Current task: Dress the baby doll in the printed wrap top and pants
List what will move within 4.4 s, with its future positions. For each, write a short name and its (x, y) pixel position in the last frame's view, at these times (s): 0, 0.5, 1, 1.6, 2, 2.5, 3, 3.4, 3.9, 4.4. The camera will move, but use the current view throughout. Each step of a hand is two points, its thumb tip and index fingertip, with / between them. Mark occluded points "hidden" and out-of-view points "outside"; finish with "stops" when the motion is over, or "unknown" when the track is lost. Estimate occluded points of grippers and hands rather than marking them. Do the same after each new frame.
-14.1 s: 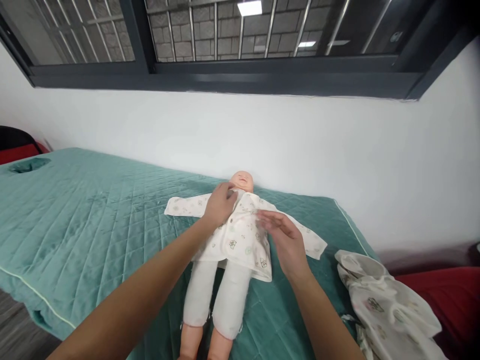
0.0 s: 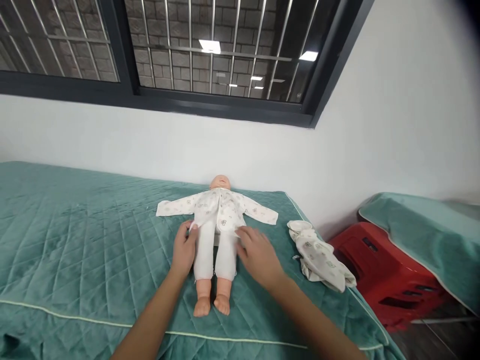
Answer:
printed wrap top: (219, 210) (246, 219) (246, 220) (238, 227) stops
printed baby pants: (319, 257) (319, 257) (314, 260) (201, 227) (193, 238) (184, 240) (180, 299) (136, 310) (180, 279) (216, 301)
left hand: (196, 225)/(198, 226) (178, 227)/(174, 229) (181, 234)/(179, 229) (198, 241)/(202, 223) (177, 196)/(181, 189) (151, 183)/(157, 166) (166, 207)/(171, 179) (154, 212)/(153, 192) (159, 212)/(175, 185) (233, 253)/(232, 231)
right hand: (242, 242)/(237, 232) (271, 226)/(270, 231) (312, 255)/(320, 260) (216, 241)/(216, 225) (215, 201)/(215, 196) (247, 267)/(241, 261) (203, 230)/(216, 229) (189, 247)/(188, 225) (212, 213)/(230, 220) (231, 206)/(237, 210)

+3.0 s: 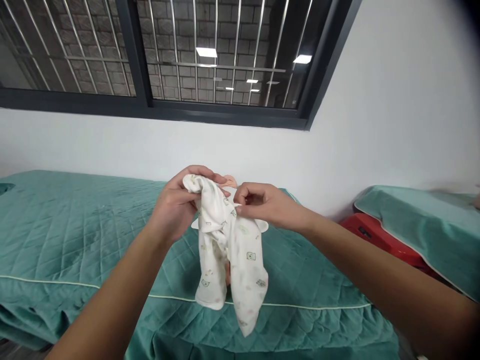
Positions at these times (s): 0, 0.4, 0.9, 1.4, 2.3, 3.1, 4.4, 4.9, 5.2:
printed baby pants: (230, 245) (204, 253) (226, 238) (249, 253) (231, 256) (224, 258) (231, 287) (232, 297) (229, 285)
left hand: (210, 196)/(212, 177) (202, 199)/(200, 186) (206, 199)/(212, 181) (254, 226)/(251, 214) (231, 217)/(236, 213) (233, 218)/(237, 212) (247, 247)/(247, 254) (246, 266)/(243, 268) (257, 259)/(255, 258)
right hand: (235, 210)/(242, 209) (228, 220)/(223, 208) (238, 200)/(250, 204) (249, 195)/(254, 198) (238, 209)/(225, 216) (234, 248)/(222, 242) (247, 268)/(242, 262) (246, 271)/(244, 263) (255, 263)/(253, 257)

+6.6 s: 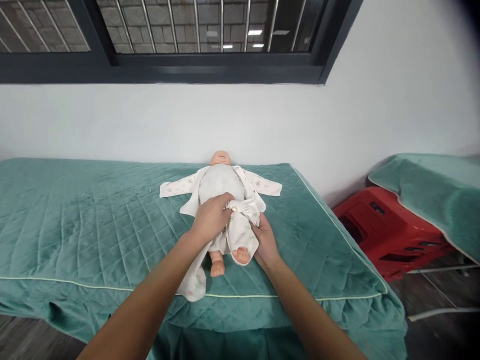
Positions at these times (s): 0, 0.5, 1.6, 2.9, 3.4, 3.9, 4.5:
printed baby pants: (232, 232) (230, 225) (219, 231) (216, 231) (223, 229) (220, 228) (223, 230)
left hand: (229, 207)/(234, 204) (226, 198)/(230, 195) (221, 217)/(220, 211) (210, 205)/(209, 201) (219, 217)/(218, 197) (209, 210)/(208, 201) (213, 207)/(214, 202)
right hand: (247, 219)/(248, 210) (248, 210)/(247, 209) (224, 195)/(226, 197) (212, 202)/(206, 201) (219, 198)/(214, 194) (216, 216)/(205, 205) (217, 211)/(208, 204)

